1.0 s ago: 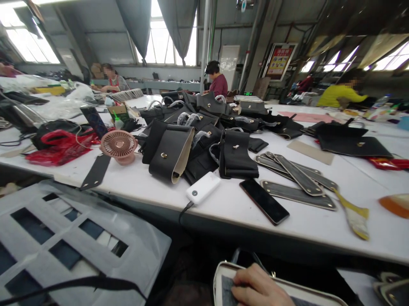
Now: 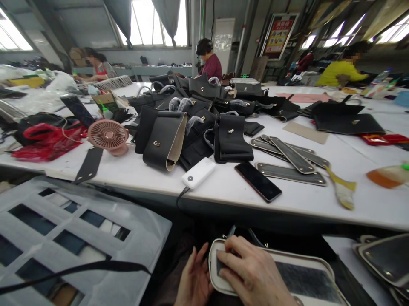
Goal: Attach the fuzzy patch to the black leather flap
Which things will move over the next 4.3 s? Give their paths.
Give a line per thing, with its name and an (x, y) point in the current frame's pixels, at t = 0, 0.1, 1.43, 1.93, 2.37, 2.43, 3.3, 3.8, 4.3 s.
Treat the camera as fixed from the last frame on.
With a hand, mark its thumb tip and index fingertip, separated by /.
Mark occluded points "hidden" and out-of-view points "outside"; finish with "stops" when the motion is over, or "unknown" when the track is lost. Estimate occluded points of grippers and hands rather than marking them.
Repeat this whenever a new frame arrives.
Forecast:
black leather handbag with cream base and gray fuzzy strip: (275, 276) (276, 277) (276, 279) (277, 274) (278, 270) (279, 277) (271, 278) (264, 273) (267, 275)
right hand: (227, 266)/(220, 268) (226, 268)/(218, 268) (222, 275)/(215, 275) unknown

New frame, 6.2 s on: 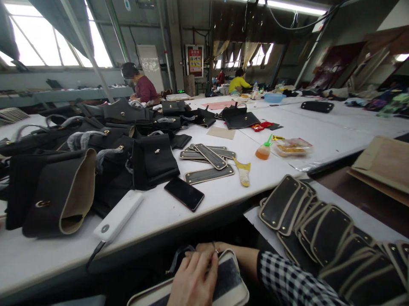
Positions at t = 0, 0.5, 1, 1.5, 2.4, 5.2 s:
black leather handbag with cream base and gray fuzzy strip: (190, 289) (190, 289) (190, 291) (190, 302) (199, 295) outside
left hand: (207, 271)/(217, 255) (215, 272)/(218, 258) (213, 270)/(217, 260) (216, 276)/(217, 262) (179, 262)/(175, 273) (179, 256)/(179, 256)

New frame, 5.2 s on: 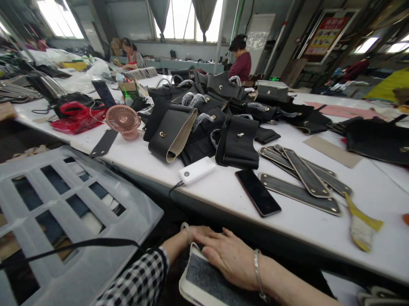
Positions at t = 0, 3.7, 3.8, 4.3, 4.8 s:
black leather handbag with cream base and gray fuzzy strip: (224, 287) (232, 287) (244, 300) (244, 297) (243, 294)
left hand: (228, 238)/(225, 238) outside outside outside outside
right hand: (204, 250)/(193, 233) outside outside outside outside

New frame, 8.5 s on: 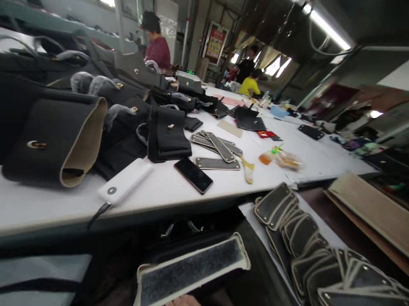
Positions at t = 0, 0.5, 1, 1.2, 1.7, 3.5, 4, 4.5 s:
black leather handbag with cream base and gray fuzzy strip: hidden hidden (196, 267) (196, 265) (196, 260) (189, 247) (230, 224) hidden

